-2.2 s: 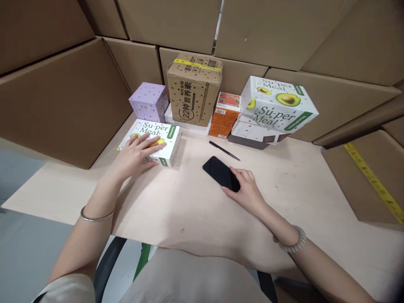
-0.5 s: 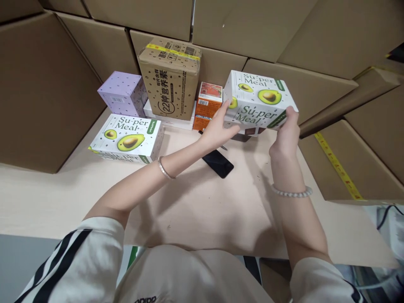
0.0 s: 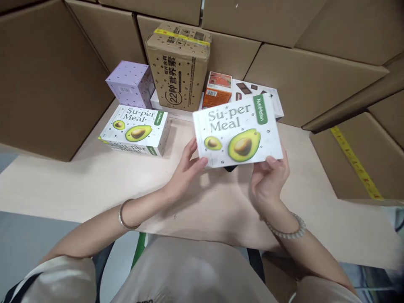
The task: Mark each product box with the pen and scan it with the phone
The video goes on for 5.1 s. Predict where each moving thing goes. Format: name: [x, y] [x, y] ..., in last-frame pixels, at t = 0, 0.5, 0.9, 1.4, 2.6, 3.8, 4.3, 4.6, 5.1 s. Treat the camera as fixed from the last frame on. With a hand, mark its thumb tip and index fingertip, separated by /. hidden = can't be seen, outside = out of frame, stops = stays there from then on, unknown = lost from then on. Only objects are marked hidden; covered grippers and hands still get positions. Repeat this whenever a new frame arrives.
white avocado Super Meal box: [237, 132] [216, 154] [225, 171] [219, 166] [225, 160] [223, 175] stops
black pen: [215, 138] [215, 138] [215, 138] [215, 138] [215, 138] [215, 138] [218, 135] [220, 129] [290, 114]
left hand: [205, 158]/[202, 135] [198, 172]/[197, 156] [196, 193]/[188, 152] [192, 185]/[198, 183] [194, 186]/[191, 154] [200, 199]/[199, 165] [202, 201]/[201, 165] [202, 202]/[198, 158] [205, 201]/[191, 151]
right hand: [262, 155]/[265, 139] [247, 158]/[239, 140] [228, 174]/[226, 150] unknown

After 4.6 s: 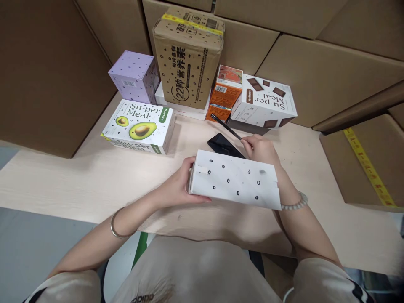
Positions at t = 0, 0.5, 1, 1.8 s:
black pen: [227, 128] [324, 118] [301, 130] [288, 118]
left hand: [209, 205]/[204, 159] [212, 204]/[199, 151] [214, 204]/[204, 153] [214, 204]/[202, 153]
right hand: [241, 140]/[238, 147] [257, 141]/[268, 142] [206, 167]/[221, 166] [202, 160]/[226, 157]

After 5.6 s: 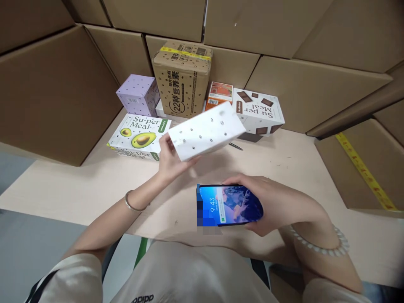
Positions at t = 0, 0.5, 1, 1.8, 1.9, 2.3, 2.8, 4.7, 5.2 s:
white avocado Super Meal box: [205, 132] [152, 126] [127, 134] [121, 126] [124, 125] [129, 121] stops
white chocolate Super Meal box: [258, 113] [258, 113] [258, 113] [258, 113] [258, 113] [258, 113] [258, 113] [214, 155] [202, 167]
black smartphone: [230, 205] [216, 159] [212, 162] [211, 161] [211, 162] [211, 161] [216, 163] [228, 167] [228, 167]
left hand: [200, 159]/[172, 132] [135, 119]/[113, 114] [104, 132]/[94, 144] [155, 148]/[146, 137] [155, 143]/[148, 135] [158, 136]/[152, 128] [194, 168]/[198, 170] [189, 179]/[185, 146] [181, 177]/[180, 140]
right hand: [247, 221]/[221, 187] [220, 175]/[219, 153] [215, 173]/[216, 156] [214, 174]/[214, 156] [213, 173]/[213, 156] [212, 173]/[212, 156] [252, 134]/[272, 109] [228, 173]/[221, 146] [225, 185]/[207, 149]

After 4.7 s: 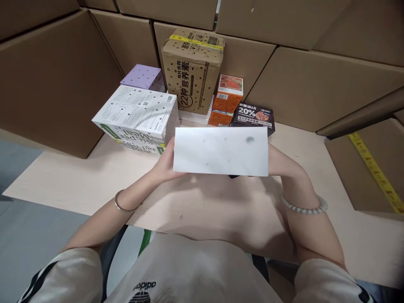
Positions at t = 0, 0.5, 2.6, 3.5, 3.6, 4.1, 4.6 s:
white chocolate Super Meal box: [221, 151] [209, 164] [241, 123] [230, 148] [222, 150] [202, 172] [207, 175]
left hand: [196, 175]/[192, 142] [188, 173]/[187, 135] [183, 151]/[196, 132] [177, 147]/[194, 131] [170, 143]/[194, 133] [182, 151]/[195, 140] [189, 156]/[191, 138]
right hand: [236, 171]/[229, 143] [234, 182]/[215, 145] [232, 158]/[227, 136] unknown

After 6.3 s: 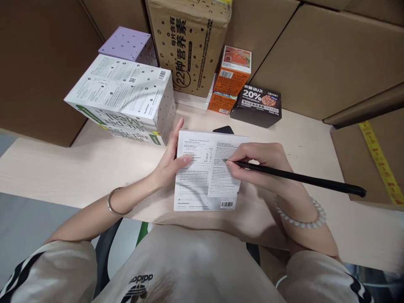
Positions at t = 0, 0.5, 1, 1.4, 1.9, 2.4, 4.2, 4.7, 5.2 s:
white chocolate Super Meal box: hidden [210, 171] [207, 168] [207, 167] [206, 165] [205, 163] hidden [202, 162] [202, 162]
black pen: [297, 178] [297, 179] [285, 145] [242, 130] stops
black smartphone: [223, 130] [223, 130] [223, 130] [223, 130] [240, 150] [238, 139] hidden hidden hidden
right hand: [227, 163]/[237, 175] [227, 162]/[236, 175] [268, 135]/[269, 134] [260, 139]/[254, 142] [232, 149]/[241, 151] [232, 155]/[236, 139] [262, 199]/[263, 138] [248, 203]/[270, 137] [252, 201]/[270, 137]

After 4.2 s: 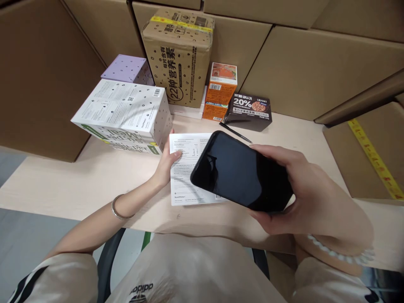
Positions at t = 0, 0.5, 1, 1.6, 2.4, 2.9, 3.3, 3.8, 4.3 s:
white chocolate Super Meal box: hidden [199, 168] [199, 168] [201, 168] [198, 173] [149, 127] [96, 77] [105, 82] [105, 82]
black smartphone: hidden [240, 169] hidden hidden [241, 142] [217, 148] [203, 151] [204, 151] [205, 148]
right hand: [254, 200]/[242, 145] [241, 205]/[250, 143] [244, 202]/[251, 143] [249, 195]/[251, 139] [240, 157]/[241, 137] unknown

